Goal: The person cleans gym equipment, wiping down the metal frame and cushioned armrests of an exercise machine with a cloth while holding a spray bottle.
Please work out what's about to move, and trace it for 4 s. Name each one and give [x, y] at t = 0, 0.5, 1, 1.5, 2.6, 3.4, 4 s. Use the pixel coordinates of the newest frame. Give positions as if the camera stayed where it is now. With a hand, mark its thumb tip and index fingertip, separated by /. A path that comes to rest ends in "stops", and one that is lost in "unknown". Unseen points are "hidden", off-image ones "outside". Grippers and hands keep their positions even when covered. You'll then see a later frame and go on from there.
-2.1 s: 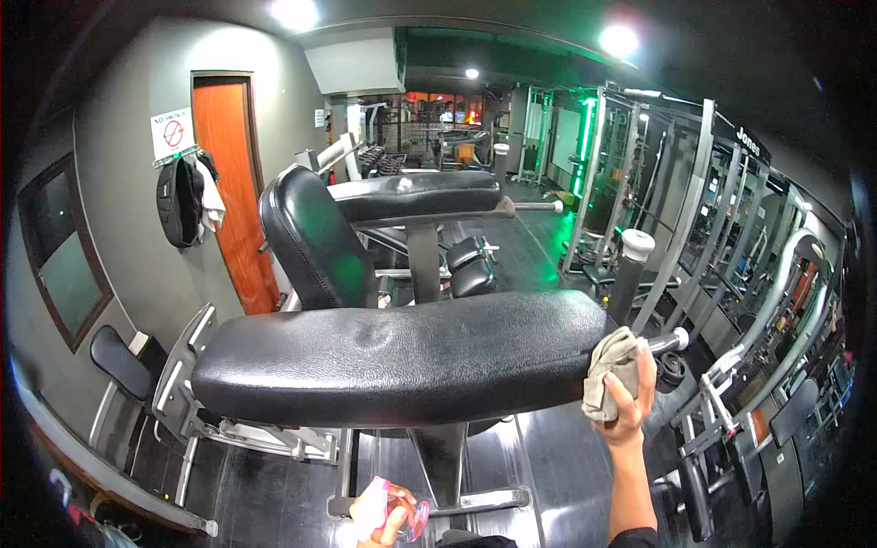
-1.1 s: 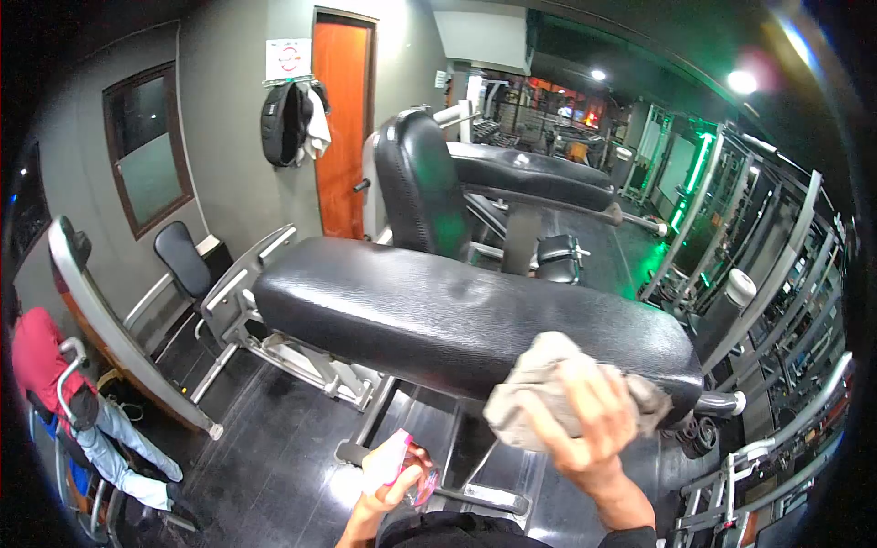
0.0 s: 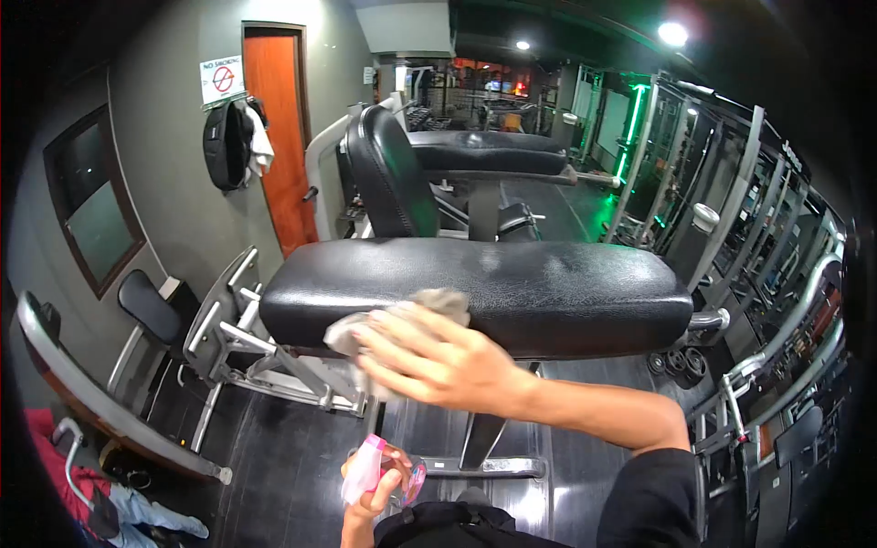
gray cleaning cloth: [391, 329] [641, 347] [303, 258] [270, 274] [314, 262] [279, 242] [292, 323]
pink and white spray bottle: [380, 474] [366, 470] [365, 482] [348, 481] [326, 488] [329, 484] [341, 483]
left hand: [397, 469]/[393, 452] [390, 470]/[386, 450] [400, 491]/[394, 457] [382, 490]/[363, 446] [360, 496]/[337, 452] [357, 486]/[346, 453] [371, 489]/[369, 462]
right hand: [402, 367]/[375, 351] [633, 347]/[630, 356] [345, 250]/[303, 232] [281, 280]/[286, 270] [289, 254]/[306, 231] [296, 247]/[299, 236] [319, 326]/[314, 305]

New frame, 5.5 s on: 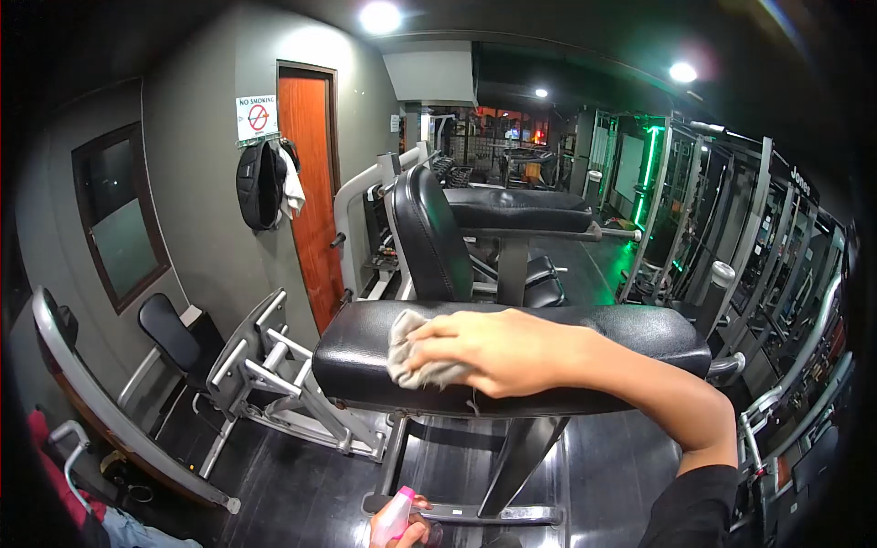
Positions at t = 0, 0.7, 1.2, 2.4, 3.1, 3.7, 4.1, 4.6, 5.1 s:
gray cleaning cloth: [417, 351] [449, 306] [500, 363] [634, 344] [663, 301] [655, 295] [610, 290] [441, 298] [540, 321]
pink and white spray bottle: [395, 519] [403, 530] [401, 513] [421, 506] [461, 500] [432, 521] [394, 523] [395, 530] [422, 515]
left hand: [420, 524]/[412, 494] [430, 535]/[416, 501] [420, 510]/[418, 488] [444, 510]/[444, 487] [485, 507]/[487, 485] [454, 526]/[455, 500] [418, 527]/[418, 506] [417, 530]/[415, 508] [443, 519]/[446, 497]
right hand: [461, 377]/[420, 361] [471, 322]/[464, 304] [542, 386]/[510, 354] [662, 377]/[639, 346] [672, 309]/[668, 300] [657, 296]/[657, 289] [610, 286]/[602, 283] [454, 299]/[442, 292] [581, 336]/[528, 327]

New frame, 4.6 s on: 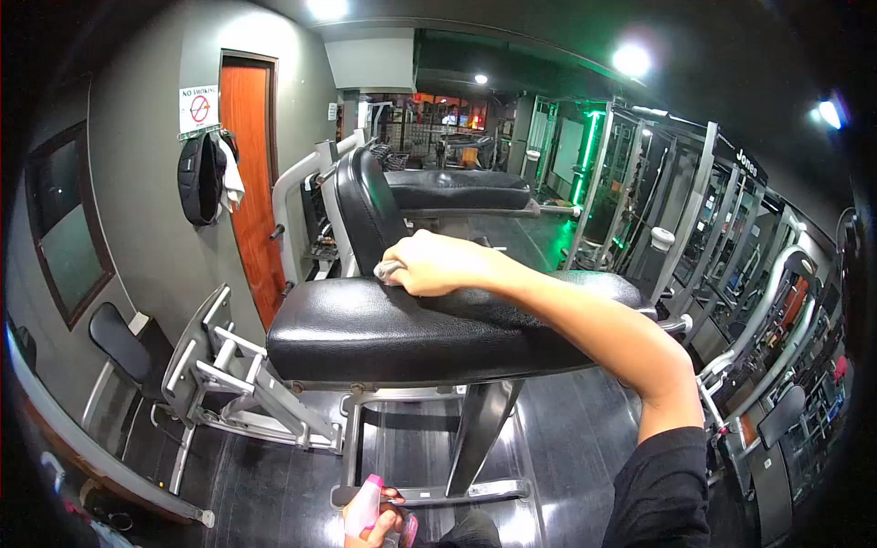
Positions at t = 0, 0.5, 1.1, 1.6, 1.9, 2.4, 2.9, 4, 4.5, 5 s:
gray cleaning cloth: [388, 271] [486, 284] [518, 278] [418, 272] [568, 268] [466, 277] [521, 272] [643, 301] [372, 316] [279, 356]
pink and white spray bottle: [371, 511] [395, 492] [394, 496] [405, 506] [398, 507] [404, 497] [414, 494] [410, 489] [395, 502] [376, 519]
left hand: [393, 508]/[387, 486] [417, 492]/[415, 471] [416, 498]/[403, 462] [425, 508]/[421, 480] [419, 508]/[409, 478] [428, 498]/[422, 476] [437, 495]/[424, 461] [430, 490]/[425, 467] [418, 502]/[414, 477] [393, 516]/[385, 493]
right hand: [400, 271]/[388, 266] [527, 296]/[475, 290] [532, 286]/[517, 276] [433, 279]/[415, 272] [585, 273]/[568, 266] [483, 281]/[463, 277] [544, 275]/[515, 270] [642, 319]/[643, 295] [372, 357]/[351, 322] [287, 399]/[276, 374]

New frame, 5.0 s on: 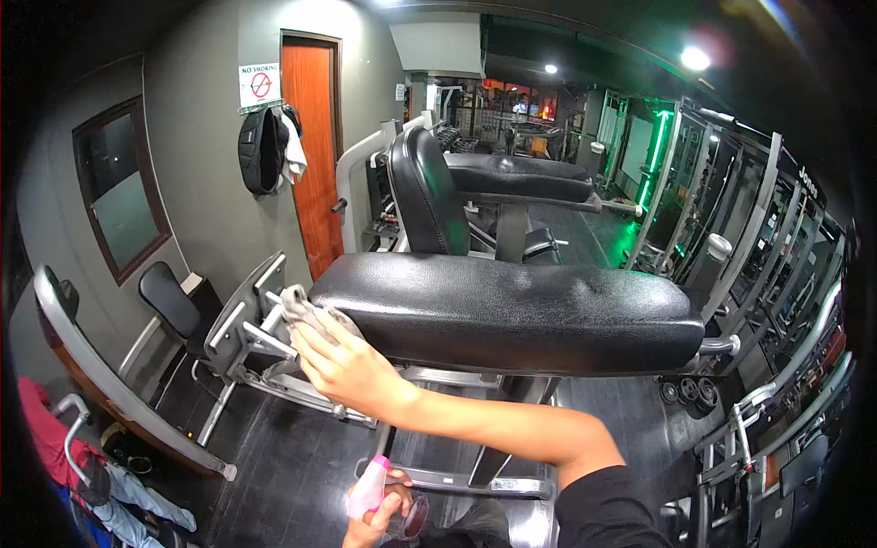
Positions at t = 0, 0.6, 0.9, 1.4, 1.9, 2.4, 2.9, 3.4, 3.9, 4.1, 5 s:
gray cleaning cloth: [312, 321] [456, 355] [591, 360] [706, 345] [553, 330] [344, 305] [648, 333] [665, 371] [552, 387] [429, 441] [394, 400]
pink and white spray bottle: [380, 495] [404, 491] [426, 485] [427, 478] [423, 479] [427, 458] [447, 460] [447, 462] [402, 483] [350, 490] [281, 461]
left hand: [397, 495]/[396, 470] [424, 493]/[425, 469] [443, 486]/[446, 463] [446, 482]/[449, 459] [442, 481]/[445, 459] [447, 454]/[450, 446] [462, 462]/[467, 444] [464, 463]/[463, 441] [414, 478]/[406, 454] [351, 482]/[342, 461] [287, 452]/[287, 435]
right hand: [314, 363]/[307, 338] [473, 395]/[458, 383] [588, 388]/[578, 384] [684, 358]/[701, 343] [537, 360]/[528, 345] [342, 360]/[335, 325] [645, 361]/[639, 338] [648, 376]/[658, 366] [542, 413]/[533, 409] [449, 433]/[437, 425] [411, 388]/[386, 373]

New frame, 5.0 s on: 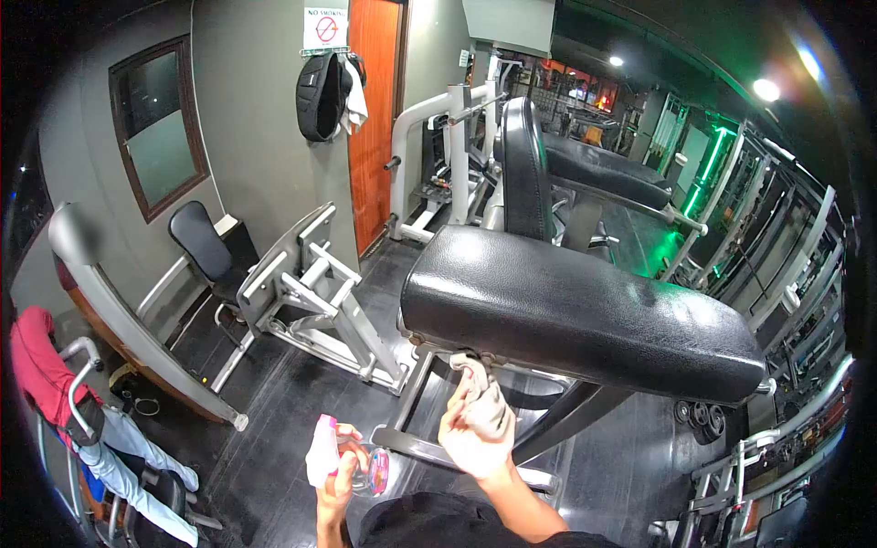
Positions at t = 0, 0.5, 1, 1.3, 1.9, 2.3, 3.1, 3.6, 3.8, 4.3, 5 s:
gray cleaning cloth: [480, 397] [482, 396] [485, 402] [510, 396] [545, 402] [718, 416] [643, 409] [590, 399] [537, 389] [571, 404] [739, 409]
pink and white spray bottle: [343, 458] [347, 455] [367, 447] [385, 442] [419, 445] [452, 448] [431, 439] [439, 444] [436, 442] [425, 455] [450, 466]
left hand: [353, 449]/[351, 427] [358, 445]/[354, 424] [383, 443]/[379, 423] [403, 441]/[402, 419] [441, 447]/[441, 423] [470, 451]/[474, 429] [450, 440]/[453, 420] [456, 446]/[460, 425] [453, 446]/[459, 426] [441, 456]/[444, 436] [471, 467]/[473, 445]
right hand: [501, 386]/[475, 366] [500, 381]/[481, 362] [511, 392]/[492, 377] [496, 411]/[517, 388] [546, 406]/[546, 385] [713, 417]/[731, 401] [624, 409]/[653, 394] [571, 408]/[592, 388] [524, 408]/[537, 377] [566, 412]/[573, 389] [725, 421]/[747, 404]

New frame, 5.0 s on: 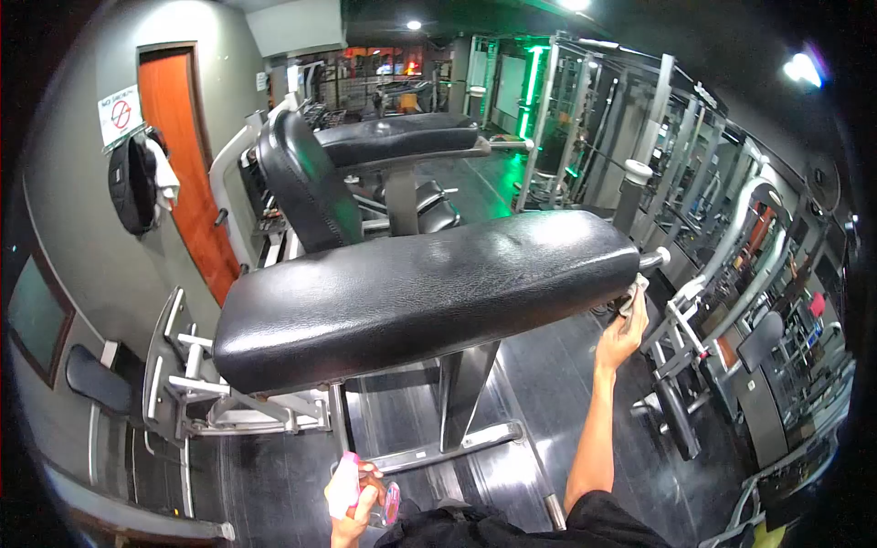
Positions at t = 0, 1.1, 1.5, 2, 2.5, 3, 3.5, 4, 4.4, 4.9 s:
gray cleaning cloth: [633, 296] [454, 417] [551, 418] [527, 404] [458, 372] [465, 419] [461, 397] [467, 373] [464, 402] [521, 355]
pink and white spray bottle: [358, 490] [410, 494] [448, 469] [450, 483] [448, 488] [458, 469] [452, 495] [448, 500] [440, 505] [441, 494]
left hand: [375, 483]/[367, 463] [430, 485]/[424, 469] [463, 456]/[460, 451] [470, 472]/[463, 464] [468, 482]/[462, 474] [476, 472]/[475, 457] [471, 491]/[468, 480] [468, 492]/[465, 480] [458, 497]/[454, 483] [460, 487]/[457, 475]
right hand: [624, 313]/[638, 288] [464, 411]/[455, 401] [564, 413]/[553, 403] [538, 402]/[531, 394] [457, 391]/[446, 375] [477, 435]/[469, 417] [467, 411]/[451, 395] [470, 394]/[460, 371] [467, 417]/[455, 399] [517, 360]/[526, 345]

